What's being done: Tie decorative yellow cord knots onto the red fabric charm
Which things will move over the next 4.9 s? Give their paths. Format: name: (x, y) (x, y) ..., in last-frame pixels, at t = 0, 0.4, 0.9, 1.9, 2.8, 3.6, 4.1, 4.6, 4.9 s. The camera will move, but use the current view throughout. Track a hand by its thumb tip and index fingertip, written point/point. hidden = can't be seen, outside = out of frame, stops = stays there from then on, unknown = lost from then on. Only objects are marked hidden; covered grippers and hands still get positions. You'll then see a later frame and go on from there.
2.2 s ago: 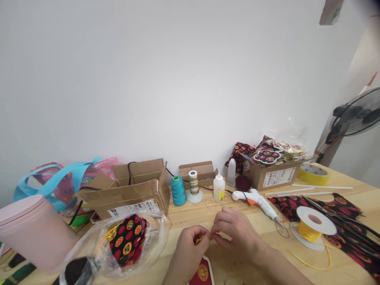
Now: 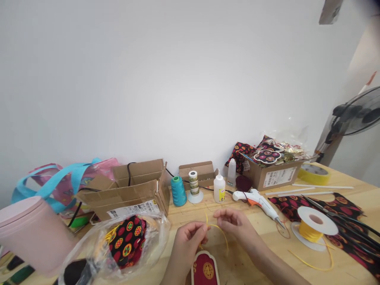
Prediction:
red fabric charm with yellow cord: (205, 268) (206, 268) (205, 271) (207, 271) (208, 277) stops
left hand: (208, 224)/(209, 231) (209, 226)/(212, 231) (207, 224)/(211, 229) (206, 224)/(210, 234) (214, 232)/(216, 240) (213, 230)/(216, 240) (209, 226)/(215, 240) (215, 233)/(215, 248) (214, 231)/(213, 245)
right hand: (218, 220)/(217, 217) (213, 229)/(204, 227) (214, 227)/(206, 230) (214, 234)/(213, 243) (219, 213)/(220, 211) (216, 225)/(207, 223) (216, 231)/(211, 230) (221, 223)/(211, 220) (219, 218)/(214, 212)

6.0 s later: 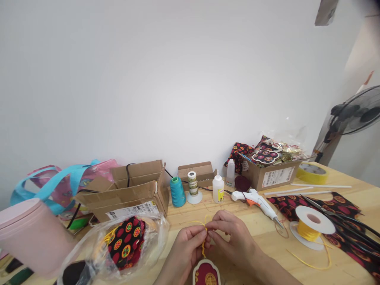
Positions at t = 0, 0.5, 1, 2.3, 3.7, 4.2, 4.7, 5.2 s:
left hand: (209, 231)/(213, 235) (209, 230)/(215, 232) (211, 231)/(218, 232) (210, 229)/(216, 243) (210, 233)/(215, 253) (213, 236)/(217, 253) stops
right hand: (213, 230)/(204, 230) (210, 237)/(204, 228) (210, 232)/(204, 228) (210, 227)/(208, 234) (208, 234)/(206, 232) (209, 232)/(211, 235) (210, 232)/(214, 237) (211, 232)/(214, 237)

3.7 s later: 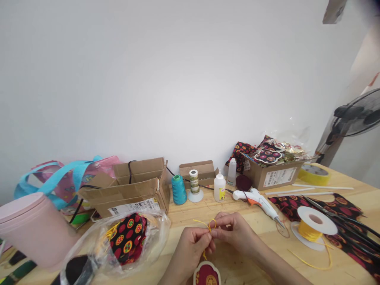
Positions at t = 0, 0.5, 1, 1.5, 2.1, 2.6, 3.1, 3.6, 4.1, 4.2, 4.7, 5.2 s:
left hand: (212, 231)/(216, 251) (215, 234)/(218, 250) (217, 233)/(219, 250) (215, 233)/(218, 252) (212, 232)/(215, 250) (213, 236)/(216, 254) (208, 225)/(211, 240) (210, 229)/(212, 244) (211, 229)/(211, 247) (212, 230)/(212, 249) (213, 236)/(215, 256) (212, 239)/(213, 260)
right hand: (210, 231)/(208, 230) (211, 230)/(212, 233) (212, 229)/(215, 234) (213, 230)/(215, 235) (212, 232)/(210, 231) (210, 236)/(209, 234) (210, 231)/(209, 229) (213, 233)/(211, 237) (216, 230)/(213, 234) (216, 229)/(214, 233) (212, 235)/(210, 222) (212, 237)/(210, 234)

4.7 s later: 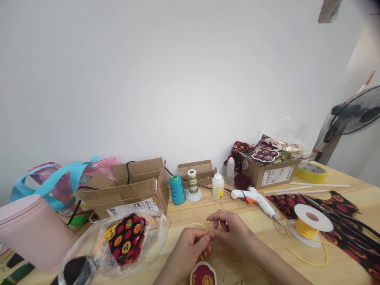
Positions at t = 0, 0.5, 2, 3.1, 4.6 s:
left hand: (211, 235)/(213, 254) (210, 238)/(211, 258) (213, 245)/(211, 259) (211, 235)/(208, 252) (212, 228)/(216, 240)
right hand: (211, 234)/(208, 221) (210, 236)/(208, 234) (213, 239)/(211, 241) (214, 232)/(209, 236) (213, 226)/(210, 229)

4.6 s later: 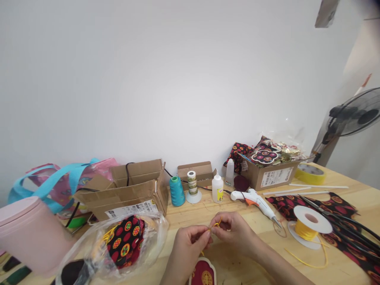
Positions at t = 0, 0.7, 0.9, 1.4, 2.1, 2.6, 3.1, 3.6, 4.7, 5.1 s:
left hand: (212, 230)/(216, 243) (210, 231)/(214, 243) (215, 241)/(218, 259) (210, 228)/(211, 241) (207, 225)/(210, 237) (210, 227)/(212, 238) (211, 234)/(215, 250) (211, 236)/(220, 242) (204, 222)/(206, 230) (206, 224)/(210, 228)
right hand: (213, 228)/(209, 232) (215, 218)/(210, 227) (215, 223)/(216, 232) (208, 234)/(209, 239) (211, 224)/(216, 232) (212, 225)/(215, 231) (212, 226)/(214, 234) (212, 225)/(212, 234) (208, 223)/(212, 232) (207, 227)/(205, 229)

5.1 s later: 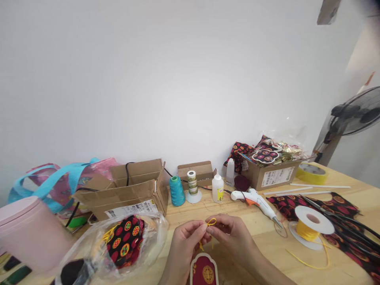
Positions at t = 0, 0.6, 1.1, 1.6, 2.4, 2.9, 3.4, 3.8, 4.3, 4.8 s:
red fabric charm with yellow cord: (204, 270) (204, 271) (204, 271) (204, 272) (200, 284) (202, 278) (204, 275) (203, 272) (204, 276) outside
left hand: (206, 225)/(210, 228) (208, 227)/(212, 234) (209, 228)/(211, 236) (206, 225)/(206, 234) (211, 252)/(215, 255) (209, 229)/(206, 242) (208, 230)/(207, 237) (211, 235)/(213, 243) (211, 237)/(211, 242) (214, 267)/(217, 271)
right hand: (207, 227)/(205, 229) (214, 230)/(207, 231) (213, 229)/(207, 230) (209, 228)/(205, 232) (223, 245)/(217, 250) (211, 235)/(216, 242) (208, 232)/(210, 239) (213, 236)/(213, 240) (210, 238)/(211, 241) (224, 256)/(219, 260)

